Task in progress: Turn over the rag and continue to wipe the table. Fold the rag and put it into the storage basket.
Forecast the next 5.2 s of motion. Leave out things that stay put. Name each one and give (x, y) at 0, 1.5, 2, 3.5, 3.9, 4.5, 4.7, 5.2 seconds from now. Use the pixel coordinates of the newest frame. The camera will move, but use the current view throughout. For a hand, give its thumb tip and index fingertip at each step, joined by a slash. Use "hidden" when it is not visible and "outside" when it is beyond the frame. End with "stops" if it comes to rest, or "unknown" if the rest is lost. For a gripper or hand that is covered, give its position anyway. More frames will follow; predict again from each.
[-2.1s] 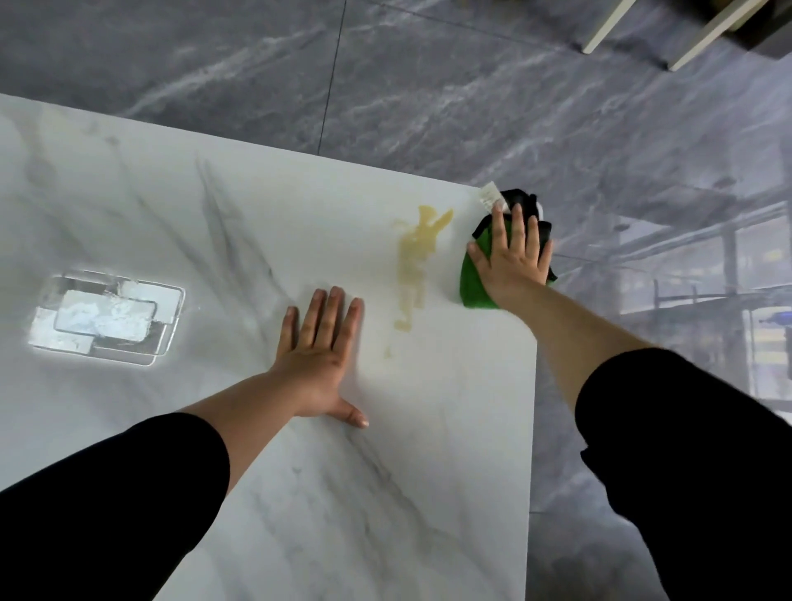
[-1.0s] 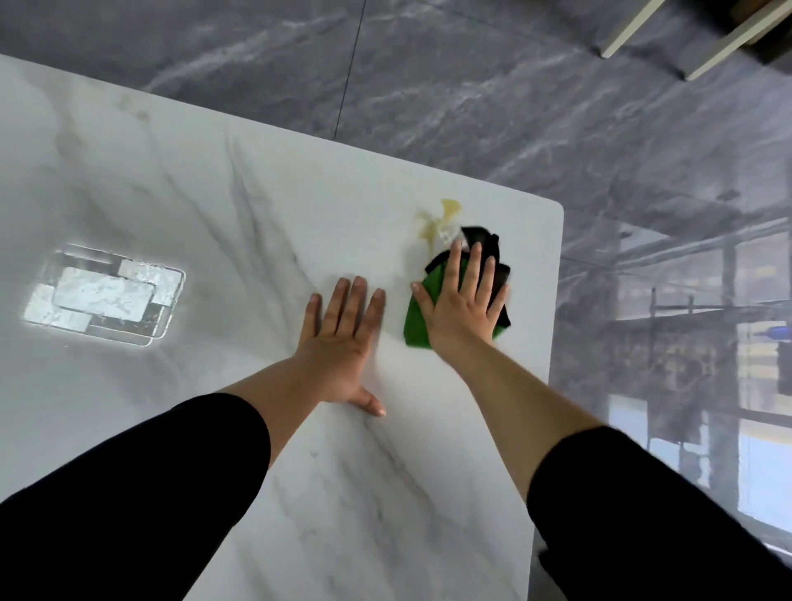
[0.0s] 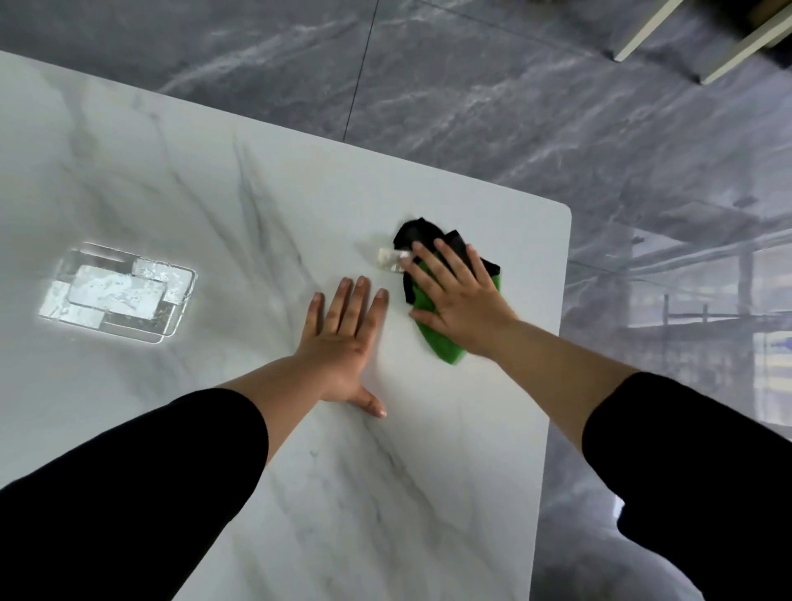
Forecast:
green and black rag: (442, 285) (418, 286) (425, 440) outside outside outside outside outside
left hand: (389, 414)/(377, 285) (333, 472)/(312, 340) (336, 478)/(312, 340) outside outside outside outside outside
right hand: (412, 311)/(411, 258) (382, 295)/(391, 254) (397, 475)/(401, 420) outside outside outside outside outside

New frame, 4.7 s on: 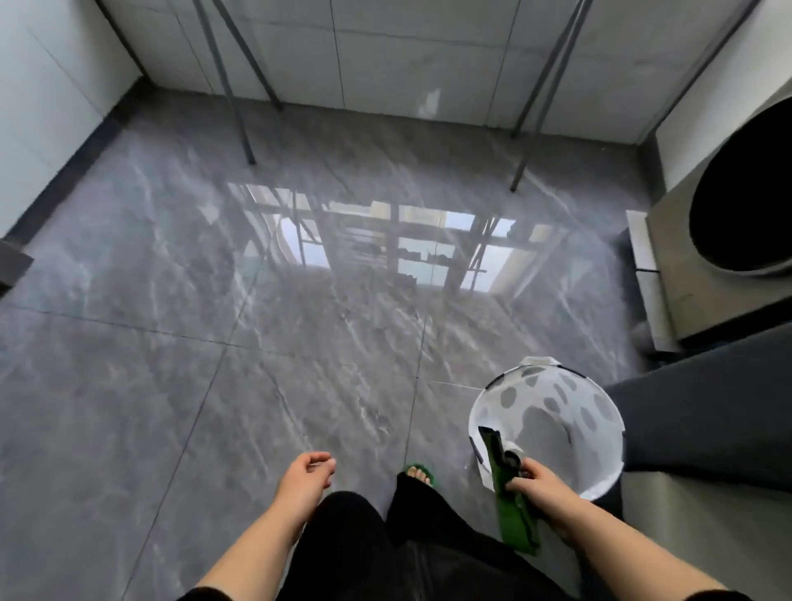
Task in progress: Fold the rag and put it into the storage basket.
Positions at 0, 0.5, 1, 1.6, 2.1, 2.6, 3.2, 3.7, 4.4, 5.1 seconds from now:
green and black rag: (509, 493) (461, 285) (519, 288) (607, 161) (642, 158) (750, 134) outside outside outside outside
left hand: (331, 463)/(331, 460) (316, 275)/(315, 281) (429, 172)/(426, 179) (520, 106)/(517, 112) (615, 79)/(612, 84) (733, 76)/(730, 81) outside outside outside outside
right hand: (514, 493)/(503, 478) (464, 284)/(462, 277) (521, 290)/(523, 284) (612, 160)/(619, 155) (645, 160)/(652, 158) (752, 137)/(763, 132) outside outside outside outside

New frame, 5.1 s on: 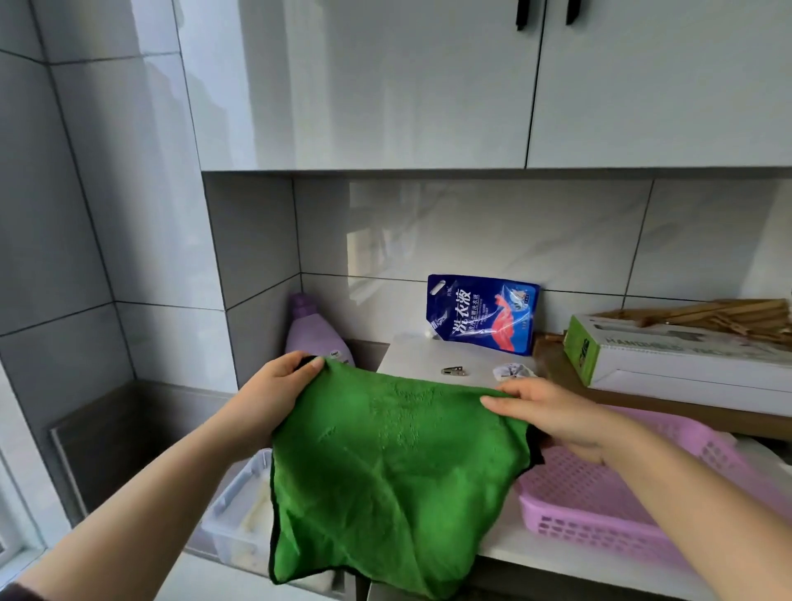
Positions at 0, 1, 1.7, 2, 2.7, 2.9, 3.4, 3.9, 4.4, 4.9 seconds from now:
green and black rag: (390, 471) (399, 471) (400, 488) (383, 479) (335, 415) (338, 407) (322, 428) (351, 400) (369, 387) (385, 457)
left hand: (323, 357)/(334, 366) (328, 401)/(343, 392) (341, 473)/(342, 445) (320, 418)/(325, 415) (265, 368)/(272, 345) (264, 355)/(271, 326) (267, 359)/(274, 334) (263, 367)/(268, 345) (275, 349)/(285, 353) (343, 404)/(348, 406)
right hand: (476, 407)/(474, 407) (482, 382)/(465, 377) (472, 468)/(464, 454) (458, 409)/(458, 399) (431, 391)/(425, 372) (430, 386)/(429, 374) (407, 432)/(404, 423) (446, 368)/(437, 347) (469, 347)/(464, 341) (423, 404)/(429, 400)

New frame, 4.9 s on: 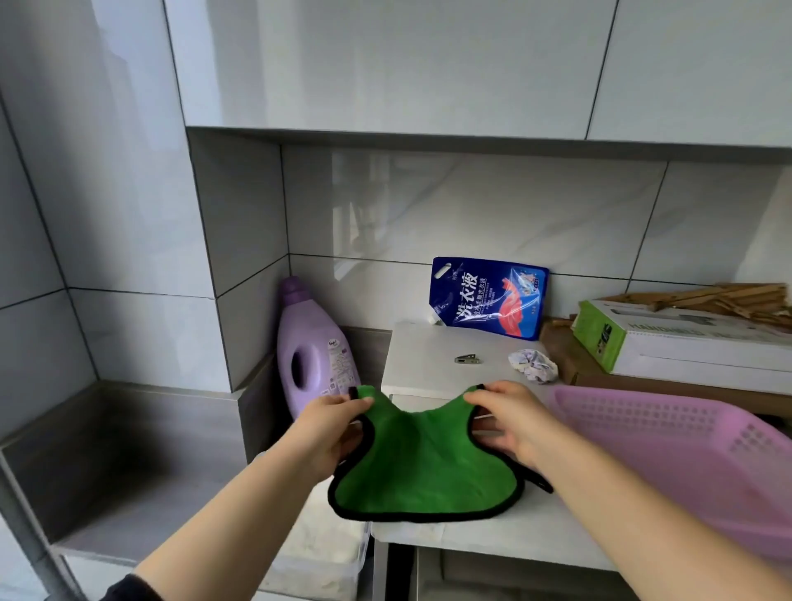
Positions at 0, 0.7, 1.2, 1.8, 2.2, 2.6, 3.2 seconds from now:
green and black rag: (424, 461) (414, 467) (425, 376) (454, 438) (617, 426) (709, 468) (682, 474)
left hand: (373, 405)/(378, 406) (404, 399)/(414, 410) (384, 342)/(397, 351) (409, 364)/(418, 381) (561, 372)/(569, 365) (646, 421)/(662, 425) (651, 475)/(645, 437)
right hand: (461, 400)/(466, 396) (458, 415)/(443, 398) (465, 361)/(462, 341) (486, 385)/(484, 394) (661, 388)/(639, 388) (743, 443)/(730, 445) (723, 473)/(689, 441)

